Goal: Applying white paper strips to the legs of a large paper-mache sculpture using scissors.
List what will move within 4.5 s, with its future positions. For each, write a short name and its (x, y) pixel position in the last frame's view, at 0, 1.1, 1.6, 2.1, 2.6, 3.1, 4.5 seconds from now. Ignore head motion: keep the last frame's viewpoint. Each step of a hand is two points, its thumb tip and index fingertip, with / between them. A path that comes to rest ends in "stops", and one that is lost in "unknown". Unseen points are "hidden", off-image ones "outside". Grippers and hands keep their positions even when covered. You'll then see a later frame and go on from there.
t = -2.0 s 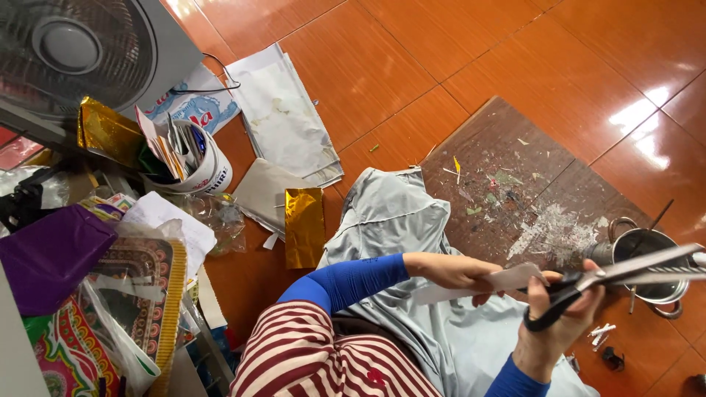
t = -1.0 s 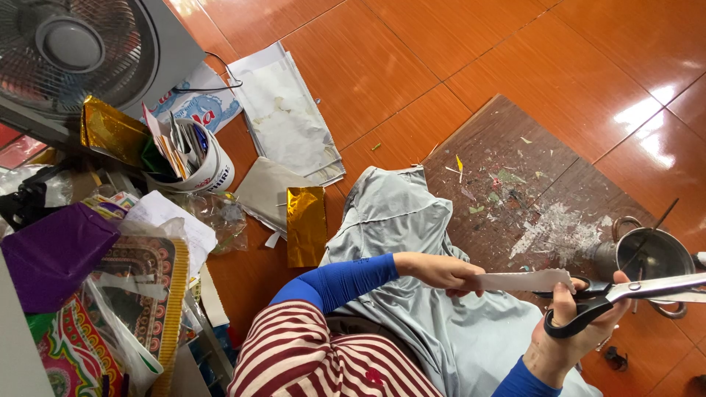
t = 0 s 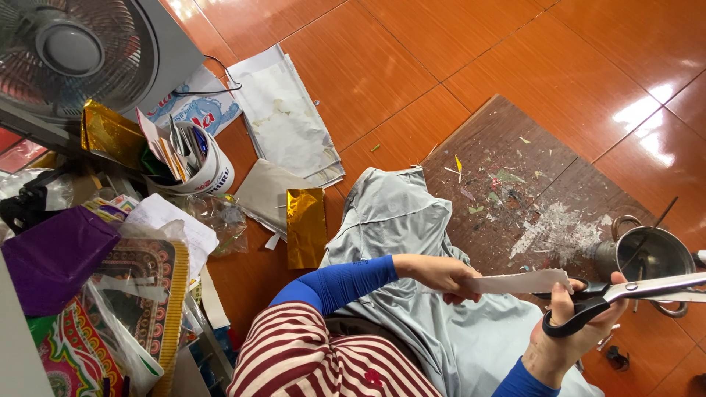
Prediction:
black-handled scissors: (613, 293) (617, 296) (516, 270) (500, 266) (502, 267) (496, 267) (429, 255)
white paper strip: (510, 283) (513, 283) (486, 222) (481, 216) (484, 213) (470, 206) (447, 146)
left hand: (475, 299)/(472, 301) (472, 291)/(472, 303) (480, 239)/(490, 249) (474, 227)/(487, 237) (477, 232)/(488, 240) (469, 223)/(479, 233) (445, 156)/(461, 164)
right hand: (558, 292)/(611, 280) (568, 287)/(620, 282) (482, 275)/(512, 260) (465, 272)/(491, 257) (466, 271)/(493, 257) (462, 271)/(489, 257) (404, 279)/(424, 243)

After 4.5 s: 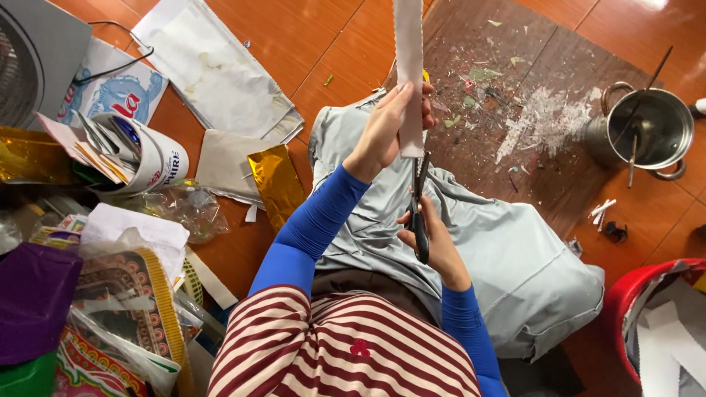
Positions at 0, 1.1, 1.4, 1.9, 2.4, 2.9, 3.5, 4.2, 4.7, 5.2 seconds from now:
black-handled scissors: (418, 201) (419, 196) (419, 195) (423, 199) (431, 192) (434, 198) (433, 193) (433, 199) stops
white paper strip: (409, 72) (422, 75) (423, 64) (443, 71) (456, 84) (453, 94) (452, 112) (445, 125) (448, 146) (443, 149)
left hand: (410, 84)/(430, 89) (419, 97)/(439, 106) (420, 97)/(439, 105) (432, 106)/(427, 116) (442, 122)/(436, 130) (443, 115)/(432, 127) (439, 131)/(430, 146) (442, 111)/(439, 113) (450, 130)/(441, 139) (452, 120)/(443, 129)
right hand: (396, 232)/(411, 188) (396, 229)/(412, 191) (397, 225)/(414, 191) (400, 223)/(416, 191) (405, 217)/(427, 188) (407, 221)/(429, 191) (401, 214)/(428, 181) (407, 218)/(430, 187) stops

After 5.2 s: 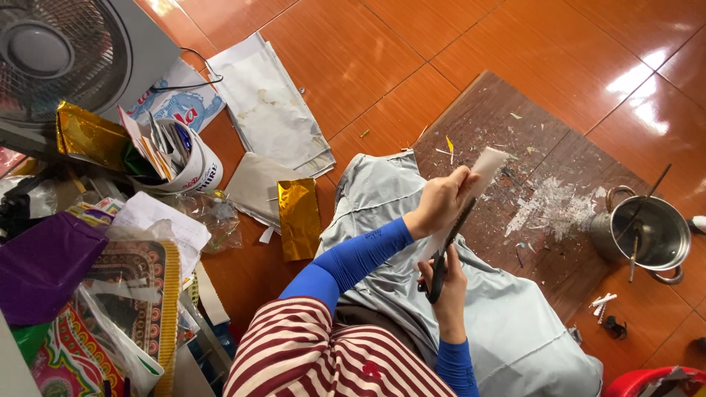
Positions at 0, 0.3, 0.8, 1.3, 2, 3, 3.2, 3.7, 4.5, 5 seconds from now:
black-handled scissors: (448, 248) (452, 250) (441, 244) (450, 241) (471, 247) (451, 248) (449, 246) (450, 244) (443, 232) (434, 231)
white paper strip: (463, 201) (464, 216) (453, 209) (461, 215) (465, 232) (466, 159) (471, 155) (469, 158) (458, 149) (453, 154)
left hand: (476, 177)/(466, 184) (476, 196)/(466, 200) (467, 177)/(458, 184) (470, 191)/(459, 202) (474, 236)/(464, 227) (475, 159)/(485, 162) (478, 161)/(488, 163) (481, 166)/(488, 169) (465, 152)/(475, 160) (455, 152)/(465, 163)
right hand: (419, 263)/(444, 237) (423, 259)/(448, 236) (414, 258)/(443, 235) (417, 253)/(451, 230) (442, 256)/(464, 237) (422, 269)/(448, 232) (421, 266)/(446, 231) (422, 262)/(446, 228) (416, 253)/(439, 220) (407, 252)/(432, 225)

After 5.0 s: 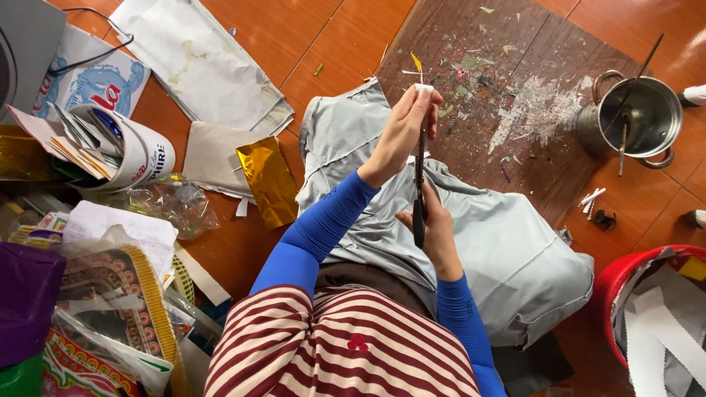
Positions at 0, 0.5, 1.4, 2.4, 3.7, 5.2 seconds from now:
white paper strip: (424, 95) (423, 92) (432, 108) (430, 113) (439, 129) (430, 145)
left hand: (425, 92)/(439, 102) (423, 87)/(437, 101) (432, 108)/(446, 118) (429, 113)/(442, 107) (435, 142)/(442, 113) (432, 140)/(437, 124)

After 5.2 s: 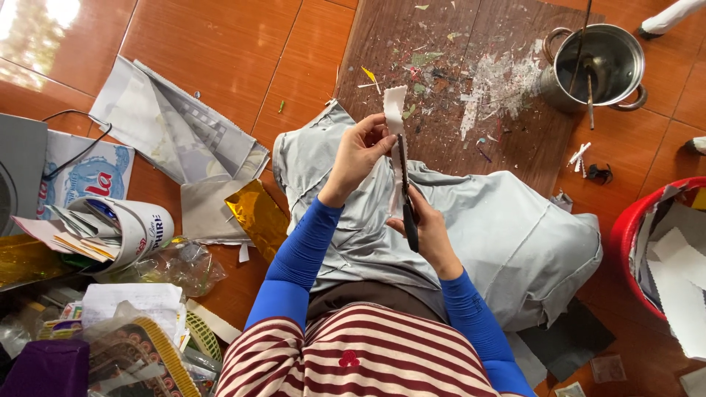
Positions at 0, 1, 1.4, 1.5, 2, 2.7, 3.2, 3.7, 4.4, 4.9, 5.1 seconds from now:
black-handled scissors: (406, 190) (409, 190) (410, 186) (411, 188) (510, 234) (568, 288) (597, 314) (634, 324) (674, 361) (674, 361) hidden
white paper strip: (395, 143) (399, 158) (401, 155) (399, 157) (356, 125) (317, 99) hidden hidden hidden hidden hidden
red plastic basin of paper scraps: (671, 254) (671, 254) (671, 254) (671, 254) (671, 254) (671, 254) (671, 254) (671, 254) (671, 254) (680, 283) (673, 310)
gold foil paper piece with white backing: (699, 198) (699, 198) (699, 198) (699, 198) (699, 198) (699, 198) (699, 198) (699, 198) (699, 198) (699, 198) (680, 240)
left hand: (394, 138)/(396, 121) (394, 128)/(396, 128) (400, 135)/(400, 138) (398, 135)/(399, 138) (384, 111)/(390, 102) (342, 83)/(338, 79) unknown
right hand: (386, 221)/(405, 182) (387, 220)/(407, 181) (389, 216)/(410, 178) (391, 213)/(416, 176) (496, 241)/(498, 215) (568, 340)/(596, 337) (587, 337)/(604, 317) (612, 328)/(629, 321) (562, 352)/(563, 345) (662, 350)/(649, 345) (663, 384)/(655, 379)

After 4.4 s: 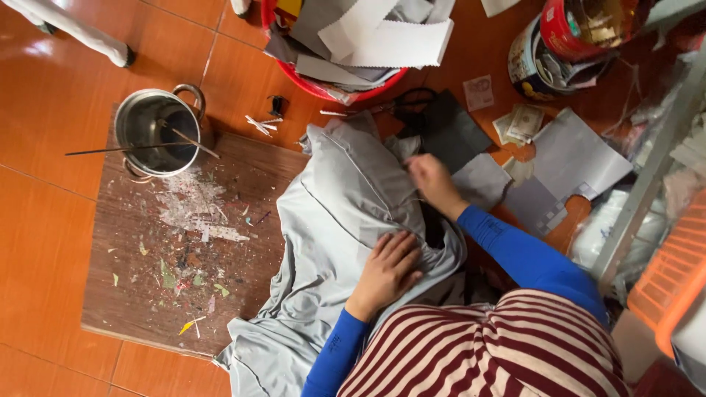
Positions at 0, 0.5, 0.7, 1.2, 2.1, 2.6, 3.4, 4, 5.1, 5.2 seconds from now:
red plastic basin of paper scraps: (344, 33) (354, 34) (380, 37) stops
gold foil paper piece with white backing: (289, 8) (289, 8) (320, 31) (341, 25) outside (224, 263) (241, 316) (216, 329) (219, 320) (213, 320)
left hand: (419, 270)/(419, 248) (417, 257)/(416, 241) (414, 253)/(413, 239) (413, 254)/(414, 240) (404, 256)/(406, 242) (295, 287)/(276, 285) (244, 339)/(227, 339) (215, 358)/(202, 353) (219, 347)/(213, 345) (210, 361)/(200, 361)
right hand: (413, 162)/(409, 158) (399, 75)/(397, 83) (435, 63)/(433, 68) (392, 51)/(393, 48) outside (225, 246)/(216, 241) (248, 274)/(246, 275) (237, 285)/(242, 283) (230, 269)/(235, 266) (230, 254)/(236, 253)

